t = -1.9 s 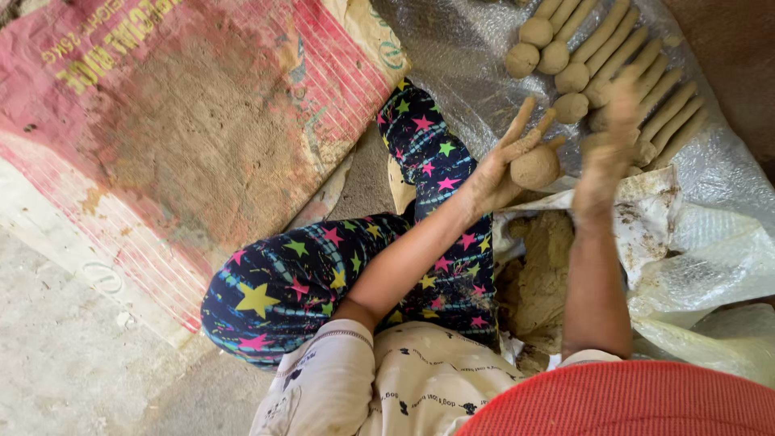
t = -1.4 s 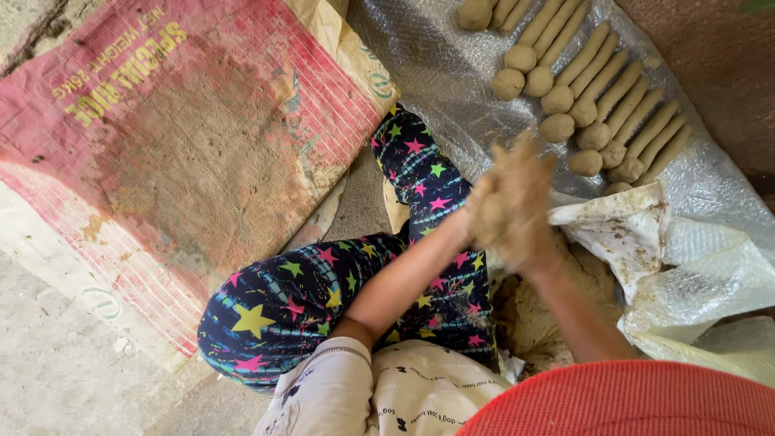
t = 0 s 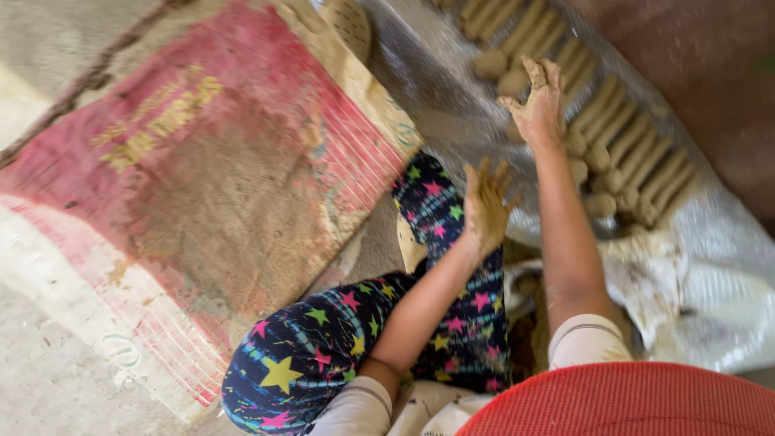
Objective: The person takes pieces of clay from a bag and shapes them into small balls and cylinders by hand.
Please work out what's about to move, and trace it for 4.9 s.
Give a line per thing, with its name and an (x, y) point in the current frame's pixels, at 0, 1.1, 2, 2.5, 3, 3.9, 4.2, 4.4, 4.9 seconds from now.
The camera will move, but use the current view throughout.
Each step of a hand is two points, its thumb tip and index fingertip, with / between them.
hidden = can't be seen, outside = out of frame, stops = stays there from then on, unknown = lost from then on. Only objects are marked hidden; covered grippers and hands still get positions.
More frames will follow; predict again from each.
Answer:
clay ball: hidden hidden hidden hidden (569, 249) (555, 251) (522, 242) (528, 251) (528, 242)
left hand: (466, 166)/(488, 156) (508, 191)/(524, 180) (513, 190)/(532, 180) (510, 189)/(531, 178) (516, 198)/(556, 226) (551, 240)/(555, 192) (520, 212)/(530, 192) (517, 211)/(550, 217) (520, 215)/(528, 223)
right hand: (505, 107)/(527, 64) (519, 270)/(546, 256) (526, 307)/(551, 256) (524, 286)/(538, 270) (582, 264)/(583, 244) (548, 225)/(580, 187) (519, 234)/(539, 204) (651, 244)/(608, 192) (549, 328)/(561, 320)

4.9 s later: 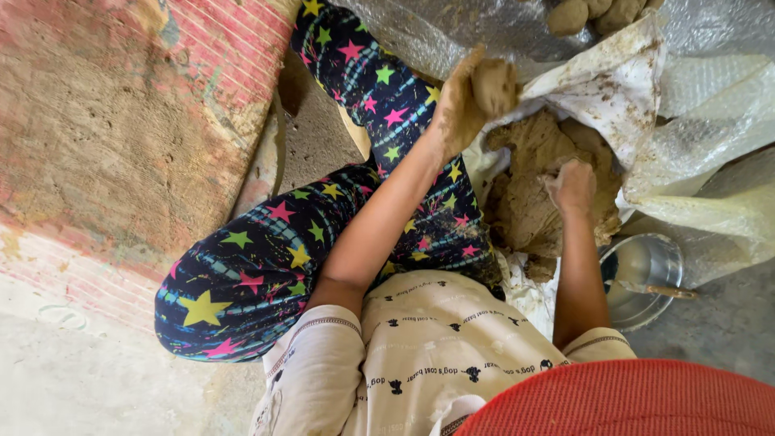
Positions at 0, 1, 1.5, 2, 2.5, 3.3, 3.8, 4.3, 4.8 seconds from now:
clay ball: (494, 87) (462, 89) (431, 42) outside outside outside outside outside outside
left hand: (476, 51)/(494, 62) (376, 5)/outside outside outside outside outside outside outside outside
right hand: (542, 185)/(555, 174) (429, 95)/(466, 35) (448, 45)/outside outside (349, 18)/outside outside outside outside outside

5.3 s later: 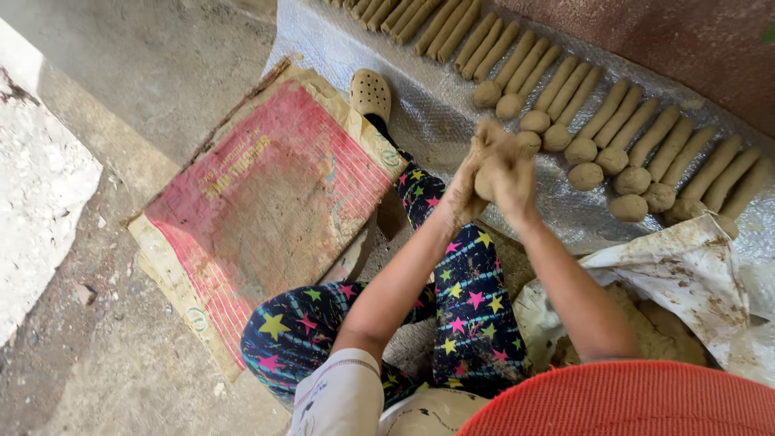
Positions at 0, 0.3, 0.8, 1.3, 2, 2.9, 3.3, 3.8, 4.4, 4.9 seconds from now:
clay ball: (488, 183) (491, 176) (481, 187) (498, 163) (492, 130) (498, 140) stops
left hand: (477, 143)/(489, 134) (477, 140)/(506, 156) (477, 141)/(501, 142) (430, 178)/(455, 178) (453, 179)/(468, 182) (461, 190)/(472, 189) (463, 195)/(474, 195) (460, 198)/(472, 197) (465, 199)/(476, 196) (465, 198)/(479, 196)
right hand: (487, 148)/(481, 140) (476, 163)/(484, 115) (454, 186)/(483, 132) (522, 141)/(504, 147) (491, 134)/(480, 125) (637, 340)/(651, 360) (626, 348)/(648, 352) (590, 361)/(624, 346) (570, 362)/(584, 332) (575, 340)/(578, 336)

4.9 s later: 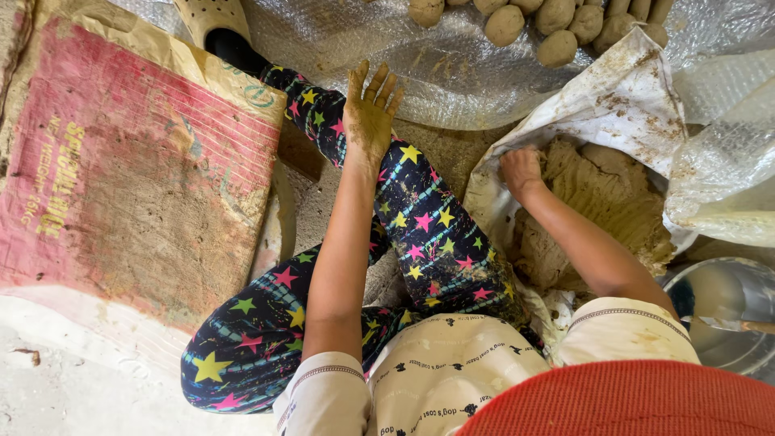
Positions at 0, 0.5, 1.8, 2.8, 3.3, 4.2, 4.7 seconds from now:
clay lump: hidden (507, 163) (411, 98) (402, 87) (362, 53) (349, 95) (366, 41)
left hand: (351, 76)/(367, 61) (367, 60)/(387, 45) (359, 73)/(395, 46) (381, 55)/(400, 53) (343, 29)/(354, 16) (278, 52)/outside (339, 22)/(356, 4)
right hand: (515, 170)/(517, 165) (498, 183)/(517, 154) (512, 122)/(520, 117) (492, 167)/(489, 160) outside (315, 118)/(312, 91) outside

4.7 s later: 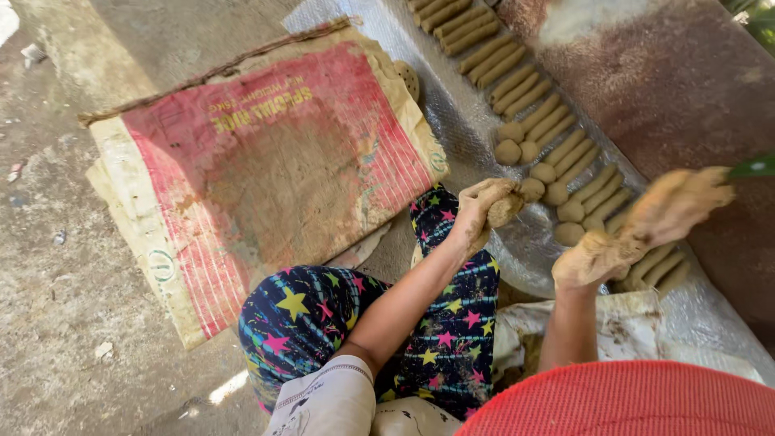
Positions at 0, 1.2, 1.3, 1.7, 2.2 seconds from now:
clay lump: (504, 208) (475, 261) (483, 249) (511, 234) (508, 231)
left hand: (504, 189)/(513, 189) (455, 184)/(497, 182) (461, 186)/(504, 186) (513, 200)/(521, 212) (489, 191)/(512, 188)
right hand: (582, 214)/(620, 180) (443, 264)/(455, 244) (468, 246)/(471, 244) (486, 201)/(514, 159) (515, 207)/(511, 194)

